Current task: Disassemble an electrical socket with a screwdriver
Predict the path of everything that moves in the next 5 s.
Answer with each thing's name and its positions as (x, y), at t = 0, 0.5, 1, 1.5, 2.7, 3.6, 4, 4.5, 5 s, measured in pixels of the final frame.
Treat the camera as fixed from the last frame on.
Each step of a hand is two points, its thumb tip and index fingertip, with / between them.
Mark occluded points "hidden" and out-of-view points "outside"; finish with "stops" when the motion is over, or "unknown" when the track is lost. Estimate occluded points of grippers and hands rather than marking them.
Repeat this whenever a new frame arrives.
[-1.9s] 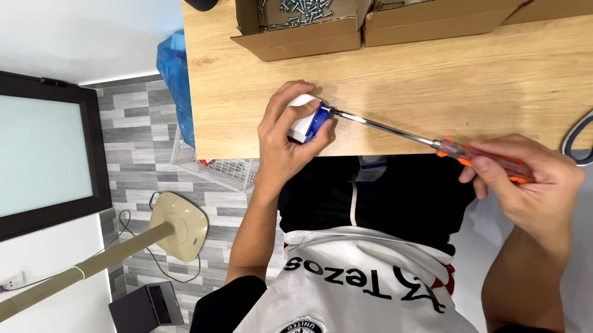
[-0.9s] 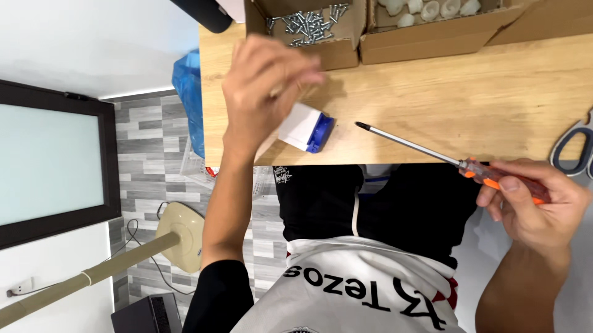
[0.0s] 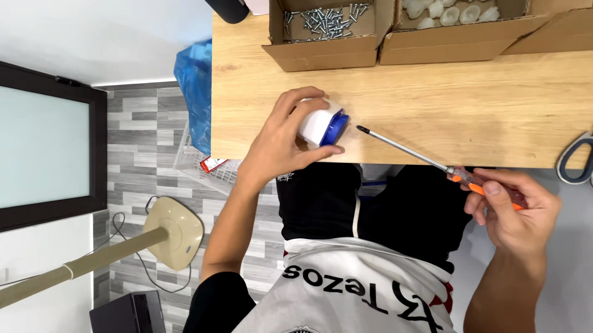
orange-handled screwdriver: (445, 168) (430, 166) (425, 167) (427, 166) (436, 166) (427, 172) (432, 172) (430, 172) (435, 175)
blue socket with flip lid: (335, 130) (328, 135) (330, 138) stops
left hand: (341, 152)/(328, 108) (341, 147)/(314, 128) (341, 143)/(328, 116) (340, 142)/(328, 117) stops
right hand: (487, 183)/(481, 173) (471, 181)/(466, 169) (465, 180)/(461, 168) (469, 178)/(465, 166) (489, 176)/(463, 167) (476, 188)/(462, 170) (462, 187)/(468, 191) (471, 184)/(469, 175) (457, 195)/(478, 197)

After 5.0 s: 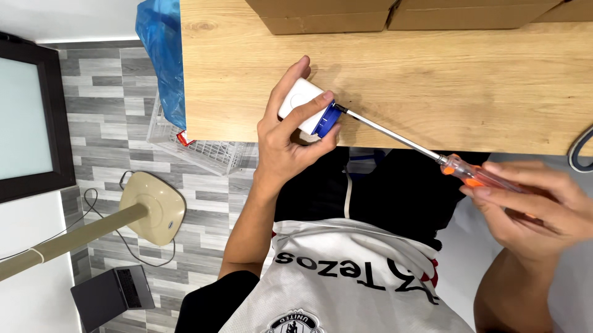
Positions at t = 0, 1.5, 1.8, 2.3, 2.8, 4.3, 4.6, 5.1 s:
orange-handled screwdriver: (440, 159) (438, 156) (440, 152) (441, 150) (435, 152) (443, 147) stops
left hand: (338, 120)/(330, 96) (338, 119)/(328, 94) (338, 116)/(329, 93) (337, 116)/(328, 95) (336, 116)/(328, 94) (335, 118)/(325, 96) (336, 121)/(325, 95) (319, 113)/(326, 95)
right hand: (463, 182)/(487, 186) (463, 182)/(487, 167) (471, 179)/(494, 170) (465, 175)/(488, 169) (474, 173)/(479, 155) (472, 169)/(493, 155) (492, 171)/(491, 142) (484, 170)/(481, 141)

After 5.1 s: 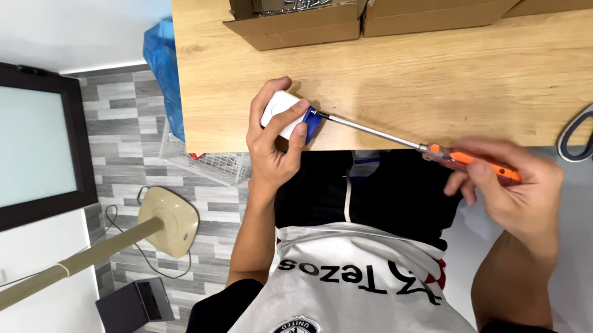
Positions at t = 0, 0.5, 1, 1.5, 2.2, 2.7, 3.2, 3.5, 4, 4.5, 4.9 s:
orange-handled screwdriver: (420, 148) (427, 149) (421, 147) (423, 148) (412, 133) (396, 86) (382, 81) stops
white socket housing box: (284, 114) (287, 111) (288, 113) (289, 113) (297, 114) (296, 119) stops
small silver screw: (313, 112) (315, 112) (312, 112) (314, 113) (322, 115) (323, 116) (323, 118) (319, 116) (332, 116) hidden hidden
left hand: (299, 121)/(305, 104) (307, 114)/(307, 101) (306, 115)/(310, 106) (309, 116)/(320, 108) (316, 122)/(321, 107) (323, 132)/(322, 108) (328, 135)/(318, 107) (325, 133)/(317, 105) (325, 130)/(318, 108) (321, 148)/(319, 111) (313, 144)/(309, 93)
right hand: (467, 165)/(463, 137) (468, 160)/(469, 147) (463, 158)/(462, 144) (447, 173)/(461, 154) (447, 150)/(448, 133) (424, 100)/(422, 98) (324, 130)/(326, 115) (319, 121)/(319, 117) (332, 121)/(335, 118) unknown

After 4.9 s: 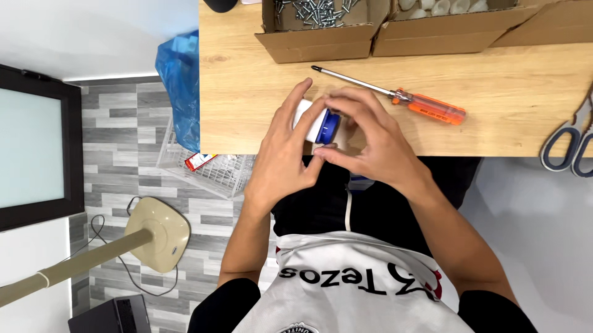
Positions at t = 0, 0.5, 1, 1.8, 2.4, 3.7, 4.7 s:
white socket housing box: (309, 120) (290, 112) (281, 104) stops
blue socket with flip lid: (328, 128) (335, 122) (358, 123) (364, 114) (368, 113) (342, 116) (331, 112)
black rubber gasket: hidden (336, 121) (358, 123) (362, 113) (348, 106) (322, 127) (321, 138)
left hand: (327, 143)/(326, 97) (316, 136)/(304, 83) (361, 158)/(343, 123) (365, 132)/(358, 130) (336, 123)/(337, 125) (318, 135)/(309, 127) (307, 149)/(309, 154)
right hand: (319, 152)/(324, 103) (331, 143)/(339, 97) (372, 114)/(358, 88) (384, 95)/(359, 83) (392, 90)/(364, 75) (337, 135)/(345, 99) (331, 132)/(337, 98)

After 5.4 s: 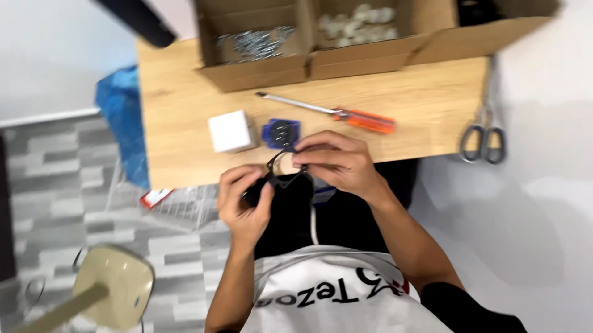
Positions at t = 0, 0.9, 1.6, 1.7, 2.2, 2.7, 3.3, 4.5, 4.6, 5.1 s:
blue socket with flip lid: (282, 134) (282, 134) (300, 133) (310, 136) (311, 132) (309, 133) (310, 135) (302, 138) (300, 140) (296, 150)
left hand: (271, 179)/(263, 171) (325, 224)/(322, 213) (299, 185)/(292, 170) (302, 172)/(285, 150) (322, 151)/(290, 108) (310, 141)/(291, 110) (292, 134)/(291, 111) (298, 150)/(288, 119) (291, 150)/(288, 123) (257, 128)/(274, 153)
right hand: (300, 161)/(296, 159) (338, 137)/(340, 111) (307, 138)/(298, 113) (324, 125)/(310, 109) (333, 116)/(312, 104) (332, 118)/(313, 110) (328, 120)/(307, 114) (318, 123)/(297, 116) (313, 127)/(291, 122) (305, 140)/(284, 144)

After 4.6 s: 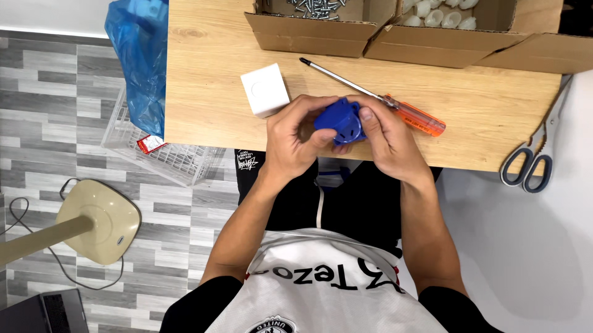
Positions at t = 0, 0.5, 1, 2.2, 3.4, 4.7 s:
blue socket with flip lid: (342, 122) (333, 131) (333, 131) (339, 129) (345, 121) (339, 116)
left hand: (337, 133)/(334, 100) (298, 98)/(307, 130) (293, 95)/(309, 128) (332, 123)/(331, 105) (353, 146)/(348, 93) (333, 134)/(342, 85)
right hand: (363, 111)/(338, 99) (350, 124)/(324, 123) (356, 120)/(328, 128) (359, 114)/(331, 114) (330, 147)/(351, 90) (338, 136)/(349, 116)

